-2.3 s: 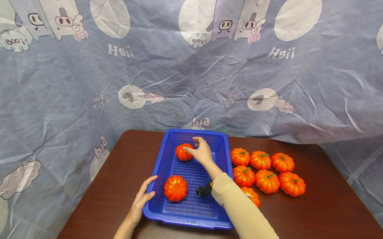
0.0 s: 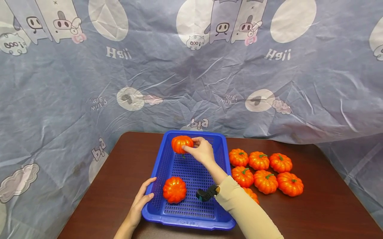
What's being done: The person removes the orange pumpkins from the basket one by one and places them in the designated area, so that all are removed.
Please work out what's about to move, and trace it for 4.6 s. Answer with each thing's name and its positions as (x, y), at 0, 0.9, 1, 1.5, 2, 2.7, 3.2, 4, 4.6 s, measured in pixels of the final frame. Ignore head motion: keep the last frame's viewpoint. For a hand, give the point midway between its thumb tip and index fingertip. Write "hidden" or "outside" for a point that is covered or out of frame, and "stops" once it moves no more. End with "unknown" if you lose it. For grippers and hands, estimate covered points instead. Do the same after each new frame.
small orange pumpkin: (182, 144) (217, 141) (224, 143) (251, 157) (274, 173) (284, 187) (280, 194) (277, 205) (274, 207)
right hand: (192, 144) (229, 142) (235, 144) (264, 157) (290, 173) (299, 184) (286, 187) (274, 197) (278, 198)

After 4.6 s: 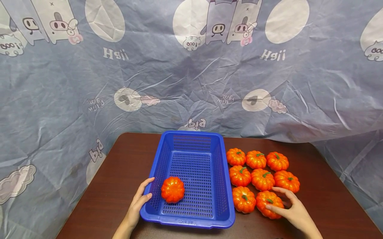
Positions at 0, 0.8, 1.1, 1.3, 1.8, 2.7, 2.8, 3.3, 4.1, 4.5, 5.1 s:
right hand: (275, 196) (273, 169) (258, 153) (243, 146) (205, 144) (178, 155) (177, 158) (172, 170) (171, 184) (173, 189) (176, 186)

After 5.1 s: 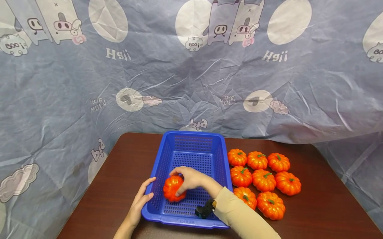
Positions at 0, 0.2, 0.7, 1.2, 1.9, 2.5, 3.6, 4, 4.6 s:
small orange pumpkin: (175, 189) (173, 180) (183, 156) (206, 147) (248, 148) (280, 160) (313, 200) (311, 210) (305, 211)
right hand: (177, 186) (179, 178) (189, 156) (213, 148) (256, 151) (288, 158) (319, 199) (317, 209) (310, 210)

